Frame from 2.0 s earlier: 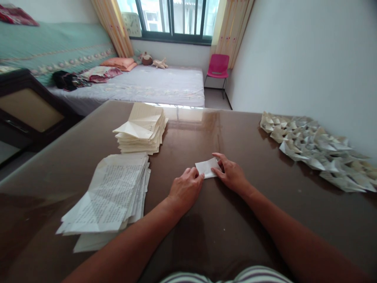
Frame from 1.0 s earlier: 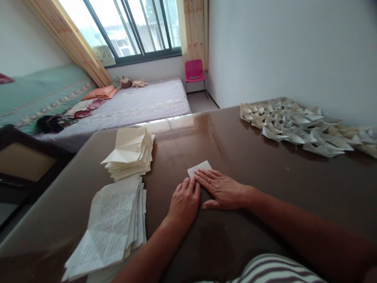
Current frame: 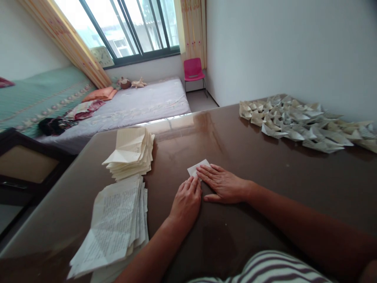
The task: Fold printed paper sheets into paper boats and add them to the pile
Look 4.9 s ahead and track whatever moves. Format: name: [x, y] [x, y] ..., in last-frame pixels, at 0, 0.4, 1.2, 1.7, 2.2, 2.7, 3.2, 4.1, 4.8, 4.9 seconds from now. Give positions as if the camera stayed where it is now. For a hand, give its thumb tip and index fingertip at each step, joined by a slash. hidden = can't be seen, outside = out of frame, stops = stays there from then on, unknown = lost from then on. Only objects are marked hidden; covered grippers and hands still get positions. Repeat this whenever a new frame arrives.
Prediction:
left hand: [199, 191]/[202, 182] [201, 192]/[202, 182] [194, 183]/[191, 172] [197, 184]/[201, 179] [195, 186]/[199, 181] [195, 186]/[199, 182] [197, 186]/[202, 176] [196, 187]/[203, 177] [191, 184]/[196, 172] [189, 184]/[194, 174]
right hand: [204, 199]/[196, 174] [207, 176]/[201, 159] [207, 162]/[203, 163] [212, 174]/[205, 171] [208, 170]/[211, 172] [206, 168]/[211, 168] [205, 168]/[211, 168] [205, 170]/[208, 167] [206, 174]/[200, 175] [207, 172]/[200, 174]

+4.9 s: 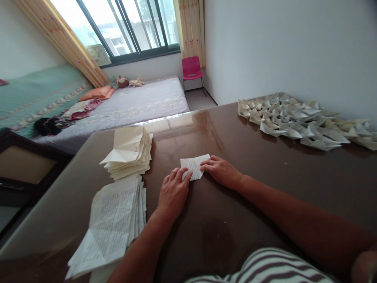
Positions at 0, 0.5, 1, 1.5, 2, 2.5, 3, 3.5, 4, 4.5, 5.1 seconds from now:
folded white printed paper sheet: [194, 167] [196, 172] [195, 170] [196, 169] [196, 170] [194, 170] [195, 170] [196, 169] [197, 169] [194, 172] [200, 180]
left hand: [188, 182]/[193, 172] [197, 189]/[201, 187] [191, 176]/[191, 178] [192, 175]/[191, 175] [193, 174]/[193, 171] [198, 187]/[203, 176] [206, 193]/[207, 176] [206, 193]/[207, 177] [195, 184]/[200, 176] [190, 178]/[195, 168] [188, 179]/[194, 172]
right hand: [205, 170]/[199, 172] [209, 184]/[203, 180] [201, 178]/[205, 178] [201, 178]/[206, 178] [200, 177]/[205, 177] [204, 174]/[203, 174] [208, 170]/[200, 173] [217, 172]/[208, 180] [207, 167]/[201, 165] [201, 181]/[197, 176] [206, 168]/[205, 167]

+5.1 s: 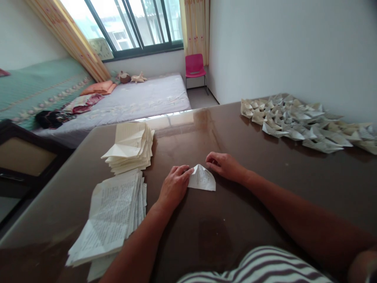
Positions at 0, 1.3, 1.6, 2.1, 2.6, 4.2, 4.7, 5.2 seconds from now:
left hand: [189, 176]/[195, 169] [192, 187]/[196, 182] [193, 184]/[194, 182] [193, 184]/[195, 185] [191, 178]/[190, 180] [195, 191]/[200, 178] [185, 192]/[186, 191] [205, 188]/[206, 179]
right hand: [207, 166]/[206, 165] [210, 180]/[204, 176] [205, 187]/[203, 177] [209, 179]/[205, 180] [209, 173]/[209, 174] [218, 185]/[208, 175] unknown

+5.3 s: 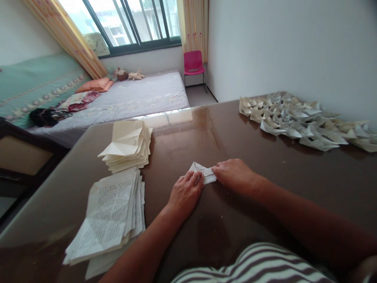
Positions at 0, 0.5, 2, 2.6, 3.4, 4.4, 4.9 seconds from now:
folded white printed paper sheet: [200, 173] [201, 173] [193, 169] [205, 170] [198, 171] [198, 171] [203, 171]
left hand: [203, 185]/[205, 177] [199, 180]/[201, 178] [198, 178]/[198, 179] [195, 171]/[193, 171] [188, 174]/[187, 176] [187, 185]/[191, 180] [193, 181]/[194, 179]
right hand: [217, 174]/[218, 176] [212, 171]/[213, 169] [206, 165]/[207, 170] [206, 165]/[202, 155] [205, 175]/[196, 174] [200, 176]/[190, 174] [219, 167]/[218, 164]

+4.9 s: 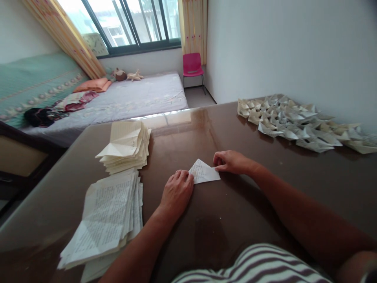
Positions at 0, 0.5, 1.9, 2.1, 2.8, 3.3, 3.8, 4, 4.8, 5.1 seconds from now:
left hand: [192, 182]/[192, 180] [202, 184]/[204, 177] [207, 185]/[208, 170] [207, 184]/[208, 170] [182, 186]/[180, 172] [187, 184]/[186, 187] [185, 177]/[182, 183] [186, 177]/[181, 183] [195, 185]/[203, 175] [195, 185]/[203, 175]
right hand: [217, 168]/[217, 165] [216, 171]/[215, 171] [210, 168]/[210, 168] [212, 168]/[210, 170] [211, 180]/[212, 176] [212, 175]/[210, 177] [207, 168]/[210, 170] [207, 168]/[211, 169] [208, 168]/[212, 168] [210, 179]/[205, 177]

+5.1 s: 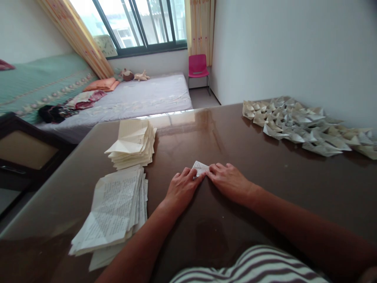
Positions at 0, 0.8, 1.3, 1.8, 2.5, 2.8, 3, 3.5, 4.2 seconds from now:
folded white printed paper sheet: [200, 168] [201, 170] [202, 169] [204, 169] [201, 177] [201, 171] [202, 171] [206, 173] [201, 162]
left hand: [199, 184]/[207, 174] [193, 185]/[195, 179] [194, 183]/[194, 182] [200, 172]/[202, 164] [205, 173]/[202, 170] [205, 167]/[203, 168] [206, 167]/[205, 165] [207, 169]/[207, 172] [192, 169]/[190, 166]
right hand: [213, 178]/[209, 176] [219, 176]/[217, 177] [217, 181]/[217, 181] [214, 175]/[214, 177] [212, 171]/[212, 168] [211, 169]/[211, 170] [211, 168]/[210, 171] [212, 171]/[210, 174] [215, 165]/[215, 167]

